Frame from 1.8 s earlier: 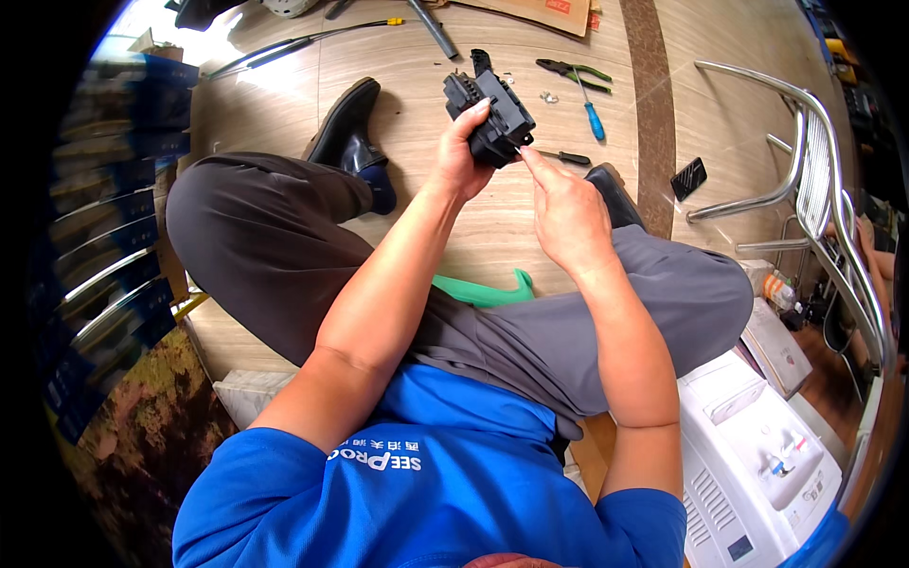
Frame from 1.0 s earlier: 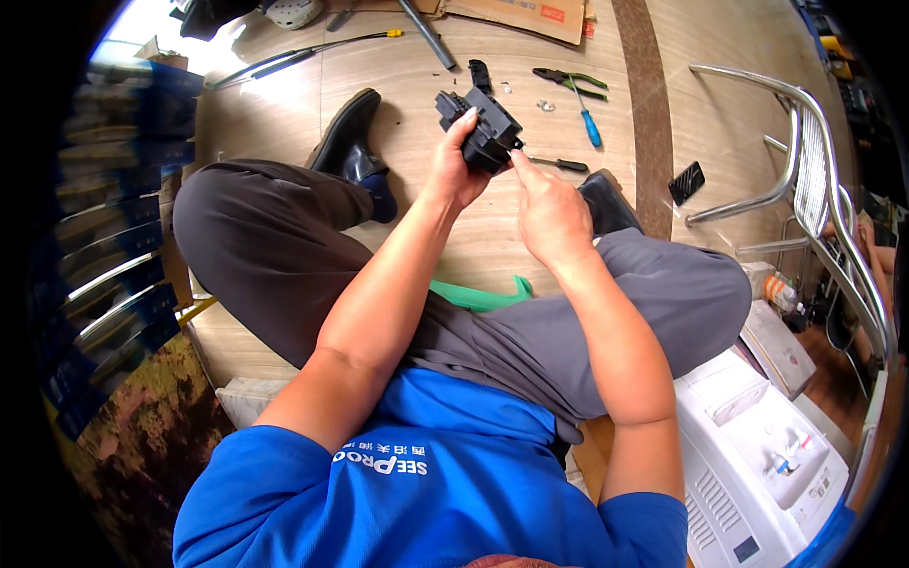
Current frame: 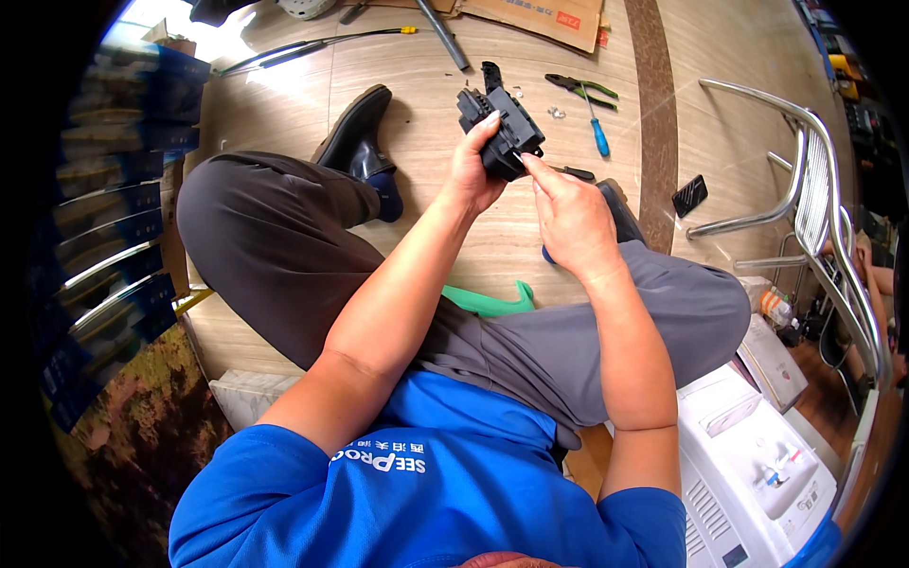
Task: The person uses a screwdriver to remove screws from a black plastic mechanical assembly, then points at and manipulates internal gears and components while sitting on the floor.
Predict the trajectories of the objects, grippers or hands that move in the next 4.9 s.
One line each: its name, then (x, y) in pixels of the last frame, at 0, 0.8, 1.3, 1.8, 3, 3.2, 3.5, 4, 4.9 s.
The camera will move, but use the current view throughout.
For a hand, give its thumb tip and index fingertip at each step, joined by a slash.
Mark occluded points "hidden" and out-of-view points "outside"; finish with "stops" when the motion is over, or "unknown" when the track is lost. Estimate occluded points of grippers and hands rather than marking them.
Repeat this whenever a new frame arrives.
black plastic mechanical assembly: (503, 132) (502, 129) (485, 130) (491, 129) (501, 130) (494, 126) (498, 124) (475, 119) (493, 134)
left hand: (490, 114)/(513, 115) (504, 122)/(497, 107) (487, 120)/(470, 111) (489, 121)/(485, 108) (505, 122)/(491, 109) (504, 124)/(477, 108) (522, 137)/(467, 104) (499, 123)/(444, 106) (455, 108)/(502, 108)
right hand: (537, 186)/(526, 159) (533, 181)/(529, 157) (514, 177)/(517, 146) (526, 172)/(518, 149) (538, 183)/(532, 159) (535, 181)/(527, 158) (542, 189)/(534, 168) (520, 178)/(516, 159) (549, 179)/(541, 154)

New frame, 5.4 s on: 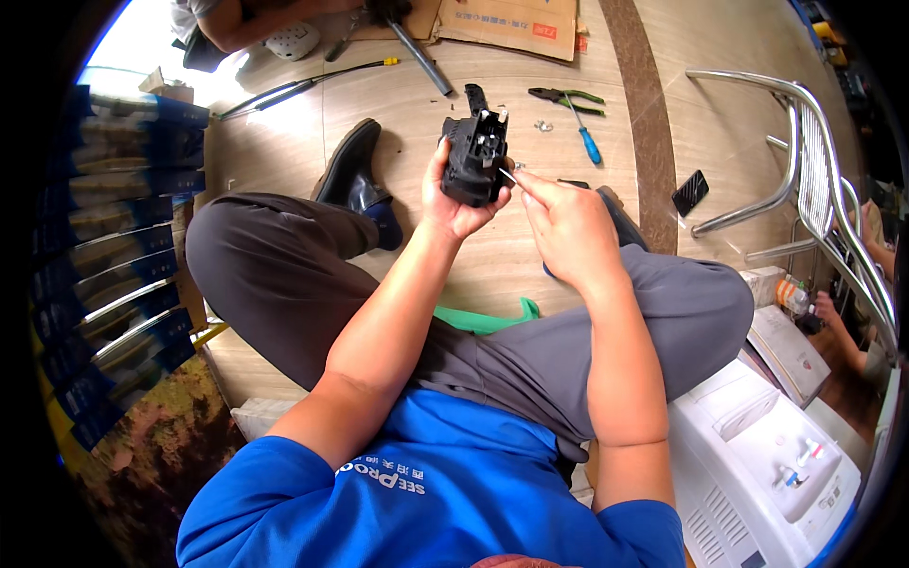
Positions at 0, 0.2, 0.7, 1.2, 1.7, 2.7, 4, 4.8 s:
black plastic mechanical assembly: (476, 156) (482, 164) (492, 188) (504, 197) (513, 165) (505, 147) (487, 145) (498, 153)
thin green-handled screwdriver: (510, 177) (546, 175) (592, 155) (572, 159) (584, 156) (578, 164) (545, 183) (547, 192)
left hand: (438, 139)/(493, 137) (439, 147)/(509, 145) (438, 159)/(546, 171) (464, 147)/(556, 193) (420, 143)/(499, 133) (493, 146)/(483, 133) (471, 139)/(500, 127) (502, 155)/(506, 136)
right hand: (527, 197)/(520, 175) (555, 193)/(550, 170) (580, 169)/(580, 153) (564, 170)/(548, 161) (570, 162)/(561, 152) (568, 158)/(552, 153) (555, 197)/(551, 178) (560, 204)/(555, 191)

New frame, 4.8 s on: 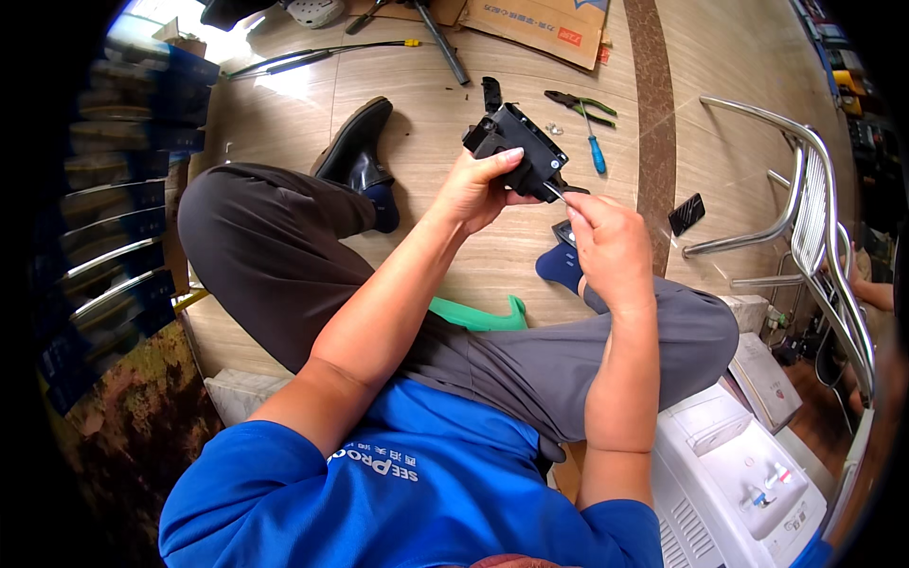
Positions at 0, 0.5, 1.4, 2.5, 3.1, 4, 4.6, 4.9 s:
black plastic mechanical assembly: (517, 151) (513, 153) (512, 150) (503, 155) (497, 151) stops
thin green-handled screwdriver: (561, 196) (542, 186) (555, 193) (533, 184) (543, 185) (527, 184) stops
left hand: (523, 153)/(526, 134) (527, 160)/(523, 140) (517, 149)/(525, 137) (501, 134)/(495, 132) (503, 139)/(502, 132) (508, 144)/(502, 137) (504, 139)/(496, 131) (507, 143)/(489, 128)
right hand: (572, 209)/(568, 196) (549, 197)/(549, 187) (565, 210)/(564, 194) (549, 216)/(542, 184) (556, 207)/(549, 185) (540, 205)/(535, 182) (548, 209)/(538, 186) (541, 214)/(532, 188)

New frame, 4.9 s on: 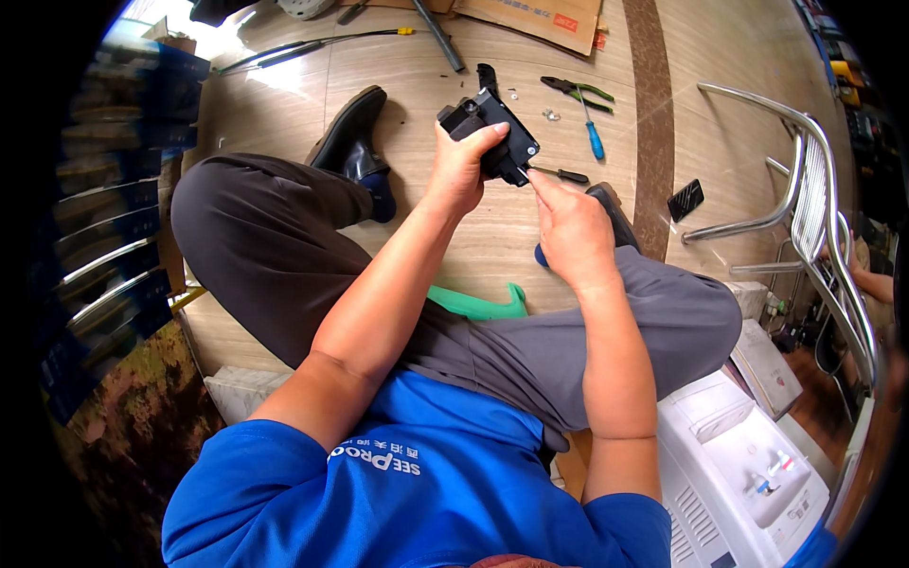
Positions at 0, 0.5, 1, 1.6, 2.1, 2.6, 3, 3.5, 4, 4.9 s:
thin green-handled screwdriver: (527, 175) (520, 165) (516, 158) (525, 162) (522, 162) (519, 162) (522, 163) (529, 164) (551, 168) (535, 157)
left hand: (505, 128)/(485, 114) (490, 122)/(483, 118) (490, 123)/(470, 116) (493, 134)/(497, 113) (488, 136)/(498, 115) (487, 137)/(495, 112) (497, 141)/(498, 113) (484, 137)/(492, 113) (470, 124)/(492, 106) (476, 128)/(499, 114)
right hand: (540, 200)/(531, 173) (530, 196)/(528, 163) (523, 187)/(522, 157) (535, 180)/(535, 156) (529, 171)/(530, 156) (529, 179)/(530, 165) (528, 180)/(532, 167) (538, 177)/(536, 162) (559, 188)/(556, 166) (542, 176)/(540, 153)

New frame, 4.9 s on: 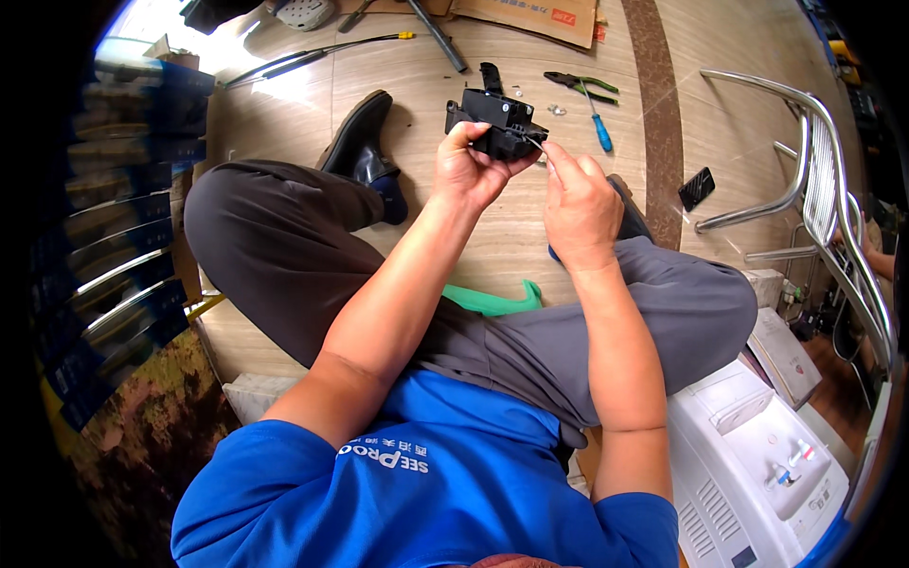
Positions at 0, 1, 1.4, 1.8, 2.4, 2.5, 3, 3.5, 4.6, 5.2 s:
black plastic mechanical assembly: (497, 124) (496, 121) (492, 122) (492, 119) (517, 116) (521, 116) (518, 119) (502, 119) (514, 175) (545, 216)
thin green-handled screwdriver: (541, 149) (540, 157) (528, 150) (534, 166) (560, 169) (564, 170) (560, 173) (535, 174) (665, 155) (586, 158)
left hand: (482, 125)/(503, 110) (500, 135)/(500, 108) (504, 136)/(456, 102) (499, 139)/(469, 96) (537, 154)/(474, 74) (542, 154)/(482, 73) (539, 156)/(533, 101) (530, 152)/(526, 115) (468, 126)/(573, 162) (531, 164)/(583, 186)
right hand: (549, 168)/(546, 145) (551, 178)/(548, 157) (542, 185)/(540, 153) (538, 173)/(559, 131) (558, 176)/(585, 127) (564, 176)/(590, 132) (559, 182)/(584, 131) (537, 183)/(559, 132) (667, 172)/(661, 151) (585, 165)/(576, 171)

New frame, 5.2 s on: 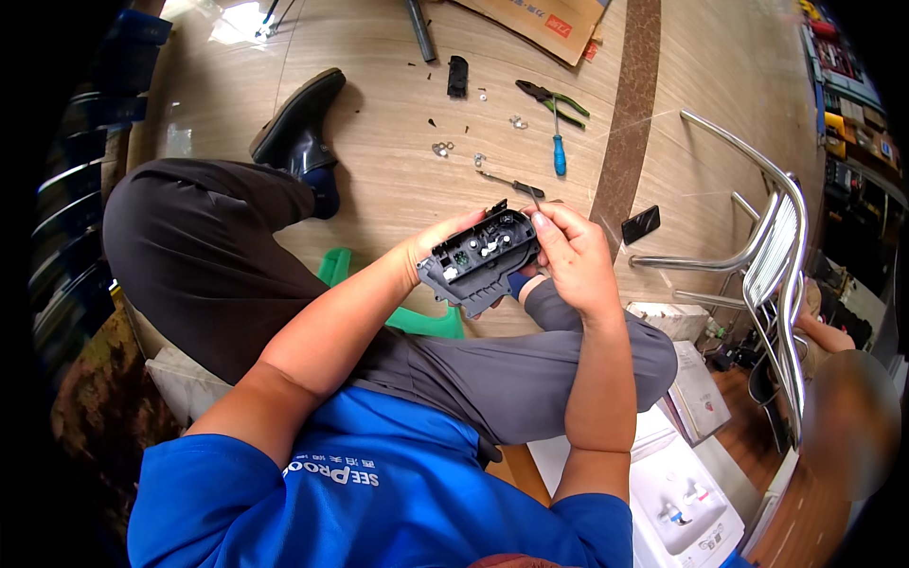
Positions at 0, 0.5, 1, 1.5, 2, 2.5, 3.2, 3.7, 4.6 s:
black plastic mechanical assembly: (480, 258) (481, 258) (487, 257) (488, 263) (492, 269) (490, 274) (484, 267) (490, 266) (496, 256)
left hand: (478, 199)/(526, 227) (484, 200)/(530, 228) (496, 209)/(536, 261) (494, 215)/(528, 260) (503, 223)/(531, 248) (498, 227)/(525, 250) (494, 216)/(520, 249) (497, 215)/(520, 245) (498, 206)/(526, 236)
right hand: (535, 218)/(523, 218) (539, 218)/(525, 222) (540, 214)/(534, 232) (535, 224)/(534, 236) (526, 233)/(530, 232) (526, 243)/(527, 235) (524, 242)/(526, 234) (537, 225)/(530, 227) (541, 219)/(537, 220)

